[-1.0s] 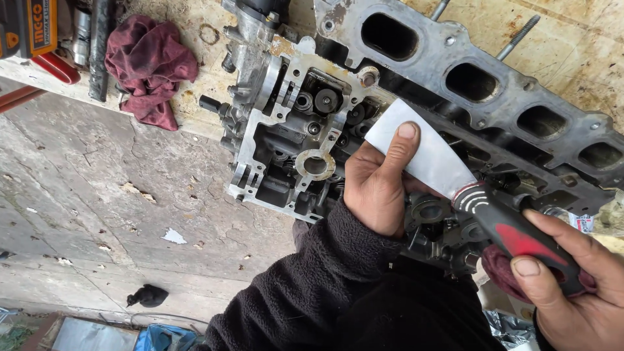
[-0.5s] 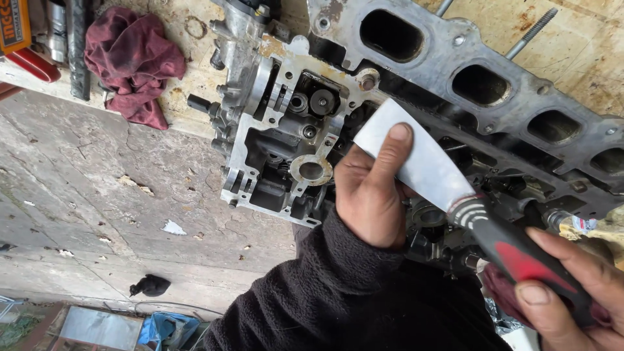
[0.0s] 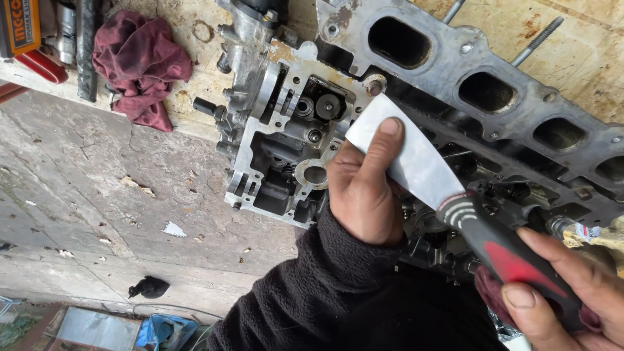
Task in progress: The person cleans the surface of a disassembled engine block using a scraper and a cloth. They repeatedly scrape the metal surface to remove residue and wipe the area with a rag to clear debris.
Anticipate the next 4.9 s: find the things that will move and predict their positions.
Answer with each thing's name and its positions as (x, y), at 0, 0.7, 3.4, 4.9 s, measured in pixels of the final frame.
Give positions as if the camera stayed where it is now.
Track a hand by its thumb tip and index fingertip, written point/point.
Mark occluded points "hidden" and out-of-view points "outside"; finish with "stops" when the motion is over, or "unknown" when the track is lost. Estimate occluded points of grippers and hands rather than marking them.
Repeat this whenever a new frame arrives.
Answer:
metal scraper with black and red handle: (456, 209) (466, 206) (472, 215) (432, 185)
maroon cloth rag: (495, 292) (515, 289) (506, 280) (490, 250)
left hand: (391, 129)/(408, 132) (382, 125)/(397, 120) (401, 158)/(417, 163) (348, 129)/(388, 144)
right hand: (518, 288)/(531, 239) (529, 277)/(540, 222) (537, 282)/(546, 238) (494, 248)/(507, 195)

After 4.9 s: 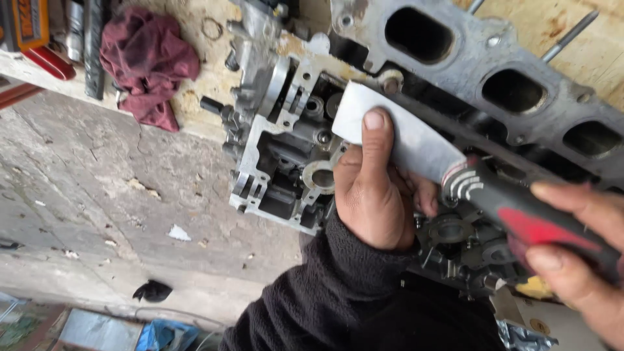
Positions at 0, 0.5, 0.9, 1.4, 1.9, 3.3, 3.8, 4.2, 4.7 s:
metal scraper with black and red handle: (464, 181) (451, 204) (434, 216) (426, 211) (416, 206) (415, 210) (421, 211) (419, 209) (426, 211)
maroon cloth rag: (525, 255) (479, 289) (442, 299) (420, 298) (403, 303) (411, 307) (423, 312) (431, 312) (431, 313)
left hand: (376, 116)/(419, 134) (382, 118)/(413, 138) (384, 121)/(407, 121) (391, 116)/(407, 121) (397, 107)/(404, 126) (391, 106)/(404, 126) (393, 107)/(408, 139) (387, 109)/(402, 147) (393, 109)/(410, 144)
right hand: (530, 254)/(544, 196) (497, 285)/(519, 233) (463, 288)/(489, 241) (454, 288)/(472, 247) (433, 292)/(447, 241) (433, 288)/(458, 241) (442, 289)/(474, 241) (448, 289)/(477, 238) (449, 293)/(476, 242)

